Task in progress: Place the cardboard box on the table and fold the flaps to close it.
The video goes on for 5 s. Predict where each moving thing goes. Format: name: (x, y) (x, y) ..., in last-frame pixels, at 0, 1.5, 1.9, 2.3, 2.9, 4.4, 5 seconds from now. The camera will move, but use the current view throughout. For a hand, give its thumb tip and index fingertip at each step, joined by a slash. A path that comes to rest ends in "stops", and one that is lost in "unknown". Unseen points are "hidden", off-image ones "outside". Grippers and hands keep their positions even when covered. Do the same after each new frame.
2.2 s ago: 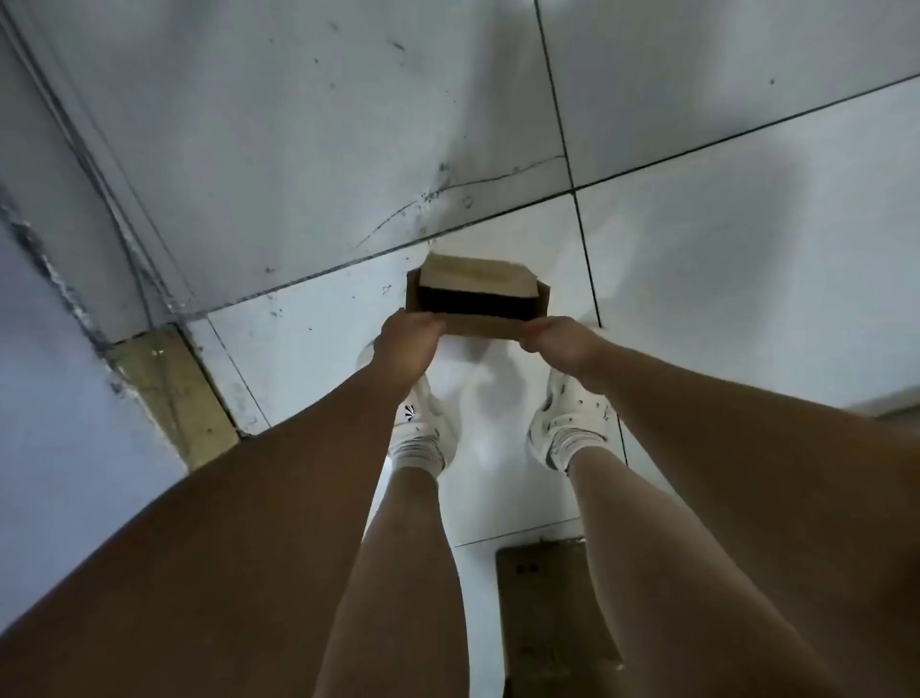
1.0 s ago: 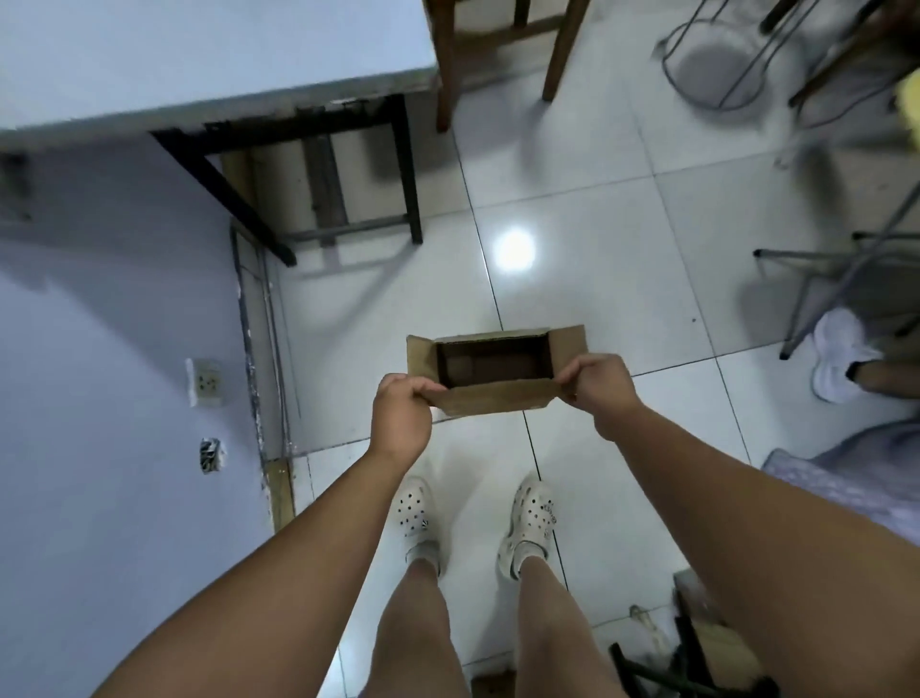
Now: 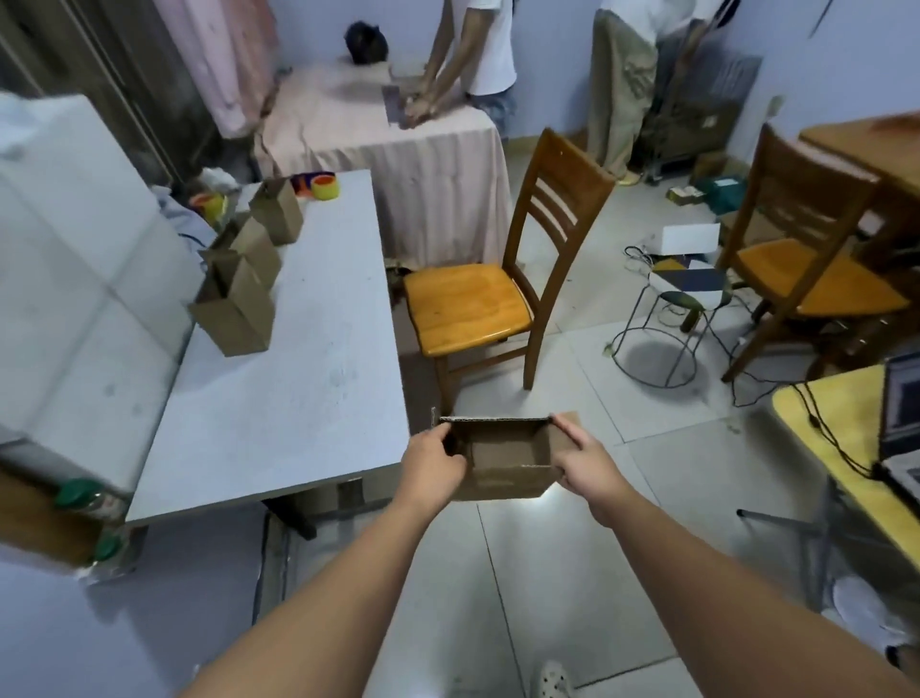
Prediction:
small brown cardboard box: (503, 458) (382, 258) (356, 278) (331, 318) (273, 359) (232, 359) (247, 320)
left hand: (454, 456)/(452, 420) (335, 240)/(352, 250) (334, 273)/(339, 269) (333, 317)/(328, 309) (258, 378)/(252, 360) (220, 359)/(214, 345) (228, 309)/(220, 329)
right hand: (559, 466)/(548, 415) (390, 208)/(389, 215) (352, 225)/(342, 226) (320, 254)/(318, 269) (267, 300)/(258, 307) (214, 292)/(207, 308) (242, 262)/(229, 272)

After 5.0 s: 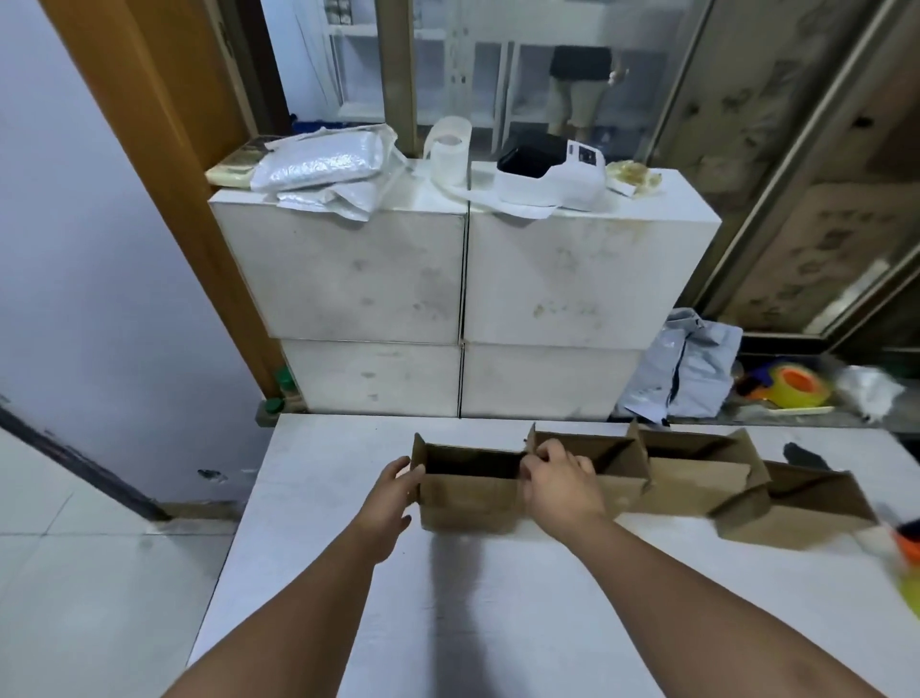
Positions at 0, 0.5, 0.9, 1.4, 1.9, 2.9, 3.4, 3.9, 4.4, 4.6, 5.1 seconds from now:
small brown cardboard box: (470, 486) (450, 481) stops
small brown cardboard box: (793, 505) (793, 505) (793, 505) (793, 505) (793, 505) (793, 505) (793, 505) (783, 509) (792, 522) (791, 536) (761, 581)
left hand: (423, 469)/(418, 461) (546, 471)/(561, 454) (696, 427)/(691, 409) (685, 391)/(668, 363) (715, 397)/(705, 365) (735, 566)/(726, 524) (730, 577)/(716, 537) (795, 535)/(776, 484) (804, 532)/(793, 548) (799, 555)/(804, 545) (782, 613)/(780, 565)
right hand: (528, 474)/(520, 456) (604, 465)/(602, 433) (713, 430)/(708, 412) (690, 385)/(687, 361) (730, 400)/(715, 378) (755, 567)/(746, 524) (770, 577)/(758, 543) (862, 526)/(870, 498) (872, 546)/(856, 536) (877, 577)/(858, 528) (867, 620)/(827, 576)

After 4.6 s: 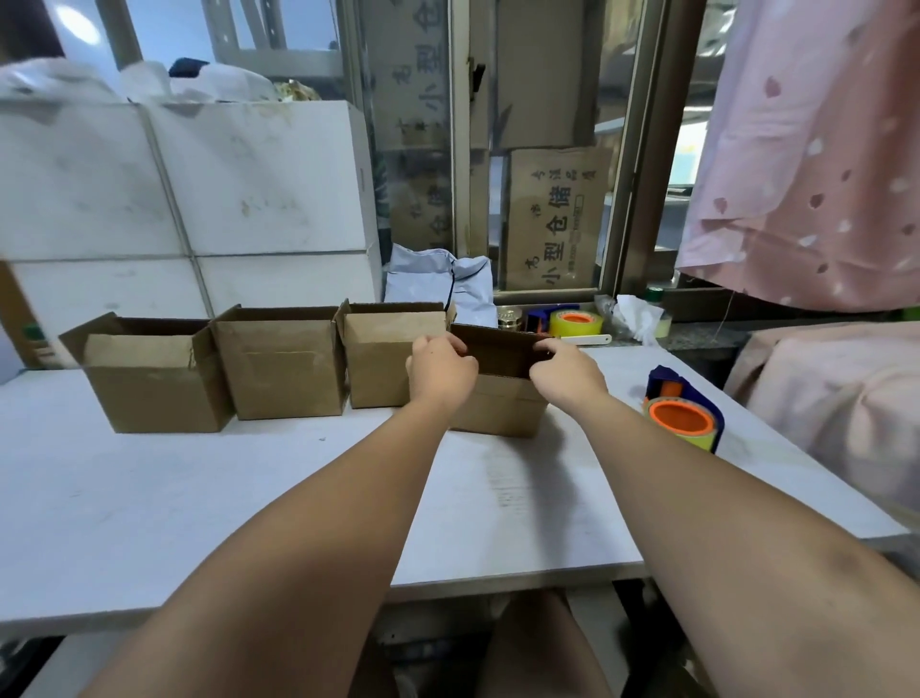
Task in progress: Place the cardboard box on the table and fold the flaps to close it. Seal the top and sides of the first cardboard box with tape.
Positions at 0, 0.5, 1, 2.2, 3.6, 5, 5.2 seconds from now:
small brown cardboard box: (500, 381) (452, 414) (450, 431) (446, 436) (477, 435) (512, 417) (492, 417)
blue and orange tape dispenser with yellow roll: (683, 412) (683, 412) (683, 412) (683, 412) (683, 412) (621, 374) (599, 353)
left hand: (461, 357)/(468, 350) (407, 380)/(413, 344) (427, 393)/(425, 371) (399, 399)/(387, 399) (496, 420)/(480, 384) (539, 396)/(511, 391) (517, 386)/(492, 388)
right hand: (542, 370)/(532, 340) (507, 386)/(478, 363) (496, 393)/(484, 350) (488, 396)/(500, 383) (549, 387)/(557, 376) (631, 405)/(639, 396) (598, 379)/(599, 371)

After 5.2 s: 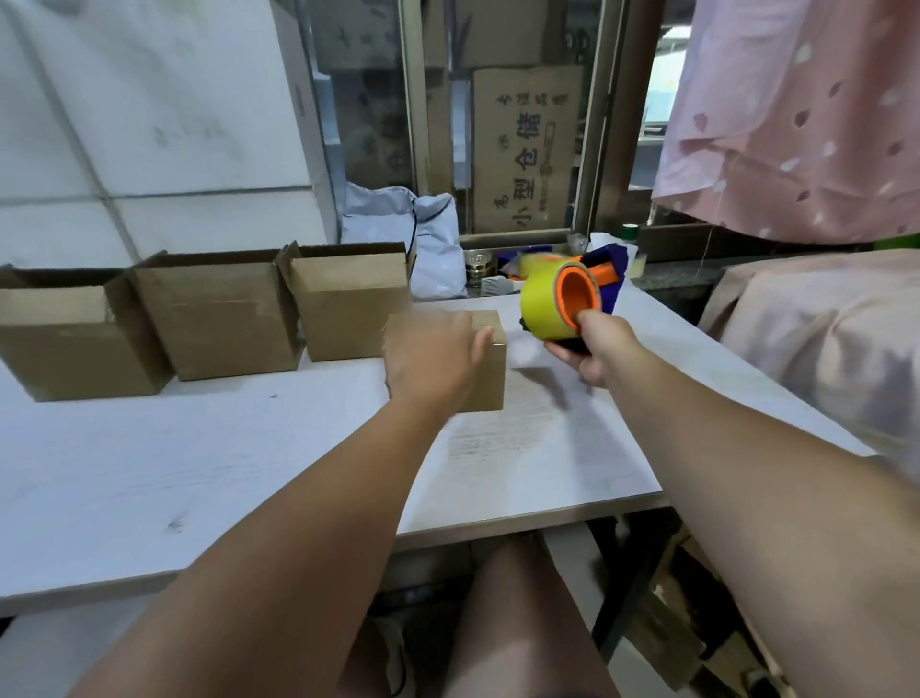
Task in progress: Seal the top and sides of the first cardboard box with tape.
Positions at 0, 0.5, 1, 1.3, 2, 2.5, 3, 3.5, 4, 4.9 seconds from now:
blue and orange tape dispenser with yellow roll: (571, 292) (498, 231) (487, 231) (477, 233) (441, 230) (467, 252) (448, 261) (429, 269) (422, 271) (418, 273)
left hand: (481, 327)/(456, 331) (464, 322)/(466, 313) (392, 252)/(432, 273) (403, 254)/(432, 284) (408, 300)/(425, 292) (399, 305)/(414, 306) (385, 296)/(384, 302) (387, 322)/(379, 333) (381, 331)/(379, 342) (372, 333)/(365, 328)
right hand: (569, 316)/(570, 308) (490, 281)/(492, 264) (467, 271)/(492, 247) (470, 269)/(501, 244) (476, 258)/(479, 221) (505, 279)/(508, 239) (482, 302)/(492, 242) (455, 288)/(479, 231) (455, 313)/(471, 232) (454, 311)/(473, 240)

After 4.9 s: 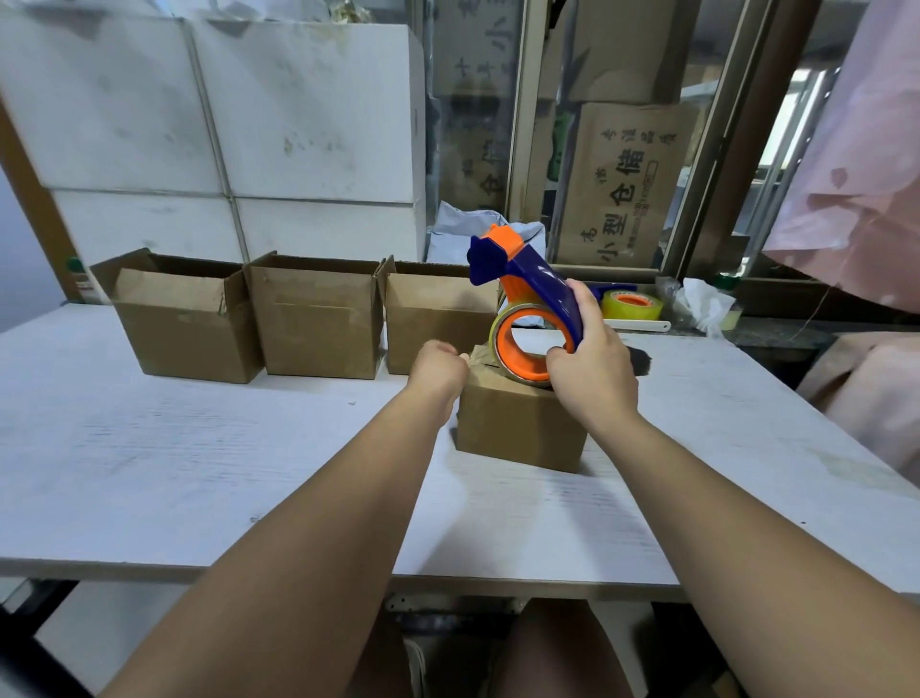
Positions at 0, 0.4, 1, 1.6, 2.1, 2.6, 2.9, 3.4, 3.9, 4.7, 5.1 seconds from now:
small brown cardboard box: (520, 412) (520, 410) (521, 412) (521, 411) (520, 411) (512, 408) (467, 400) stops
blue and orange tape dispenser with yellow roll: (529, 309) (530, 308) (530, 308) (530, 310) (531, 308) (524, 305) (472, 297) (457, 297) (458, 300) (504, 296) (522, 298)
left hand: (457, 357)/(449, 349) (448, 355)/(458, 348) (463, 357)/(471, 357) (459, 357)/(475, 363) (467, 354)/(484, 350) (460, 340)/(485, 346) (435, 317)/(457, 332) (432, 335)/(449, 350) (429, 335)/(443, 356) (441, 330)/(447, 337) (436, 328)/(448, 342)
right hand: (548, 348)/(579, 278) (548, 348)/(580, 280) (547, 348)/(580, 281) (548, 348)/(582, 280) (550, 348)/(582, 283) (546, 348)/(575, 285) (499, 337)/(518, 287) (471, 302)/(496, 276) (475, 299)/(474, 264) (529, 320)/(520, 267) (532, 336)/(546, 290)

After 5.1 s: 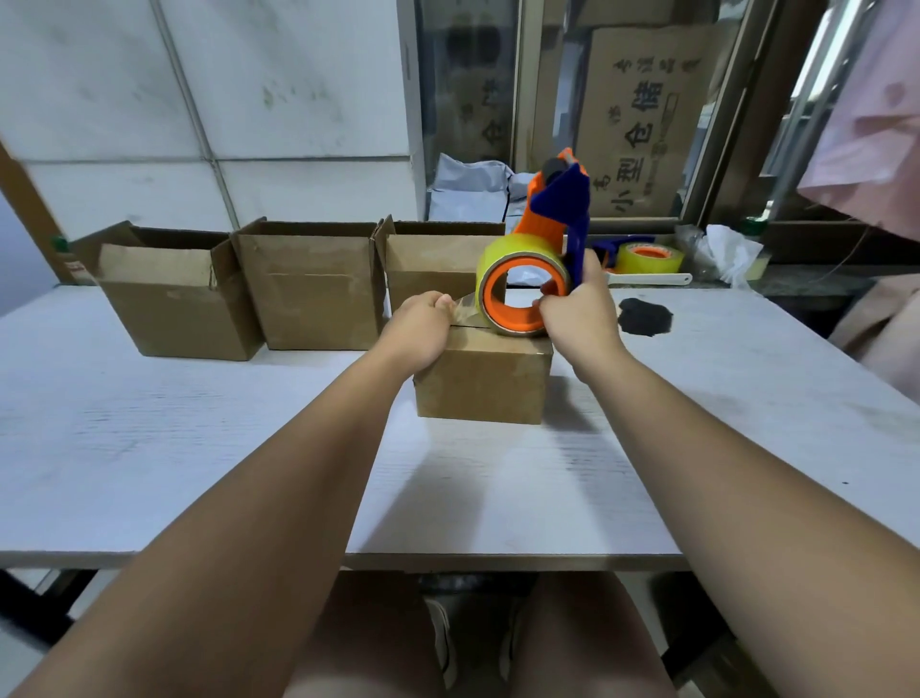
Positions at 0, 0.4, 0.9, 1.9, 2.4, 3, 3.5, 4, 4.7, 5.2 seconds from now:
small brown cardboard box: (483, 367) (482, 369) (483, 366) (491, 369) (494, 368) (494, 368) (492, 368) (493, 368) (486, 364) (429, 360)
blue and orange tape dispenser with yellow roll: (535, 255) (520, 250) (554, 257) (580, 258) (602, 269) (614, 277) (635, 336) (629, 336) (622, 334) (553, 317)
left hand: (441, 292)/(455, 307) (441, 297)/(454, 304) (440, 299)/(455, 308) (445, 299)/(455, 304) (452, 300)/(462, 308) (451, 299)/(462, 311) (455, 304)/(459, 312) (461, 300)/(426, 298) (427, 294)/(420, 294) (367, 298)/(361, 300)
right hand: (547, 296)/(561, 244) (544, 280)/(548, 233) (583, 291)/(586, 237) (601, 299)/(618, 244) (627, 305)/(638, 252) (628, 315)/(644, 273) (615, 371)/(640, 341) (625, 374)/(643, 342) (618, 368)/(637, 340) (555, 337)/(586, 314)

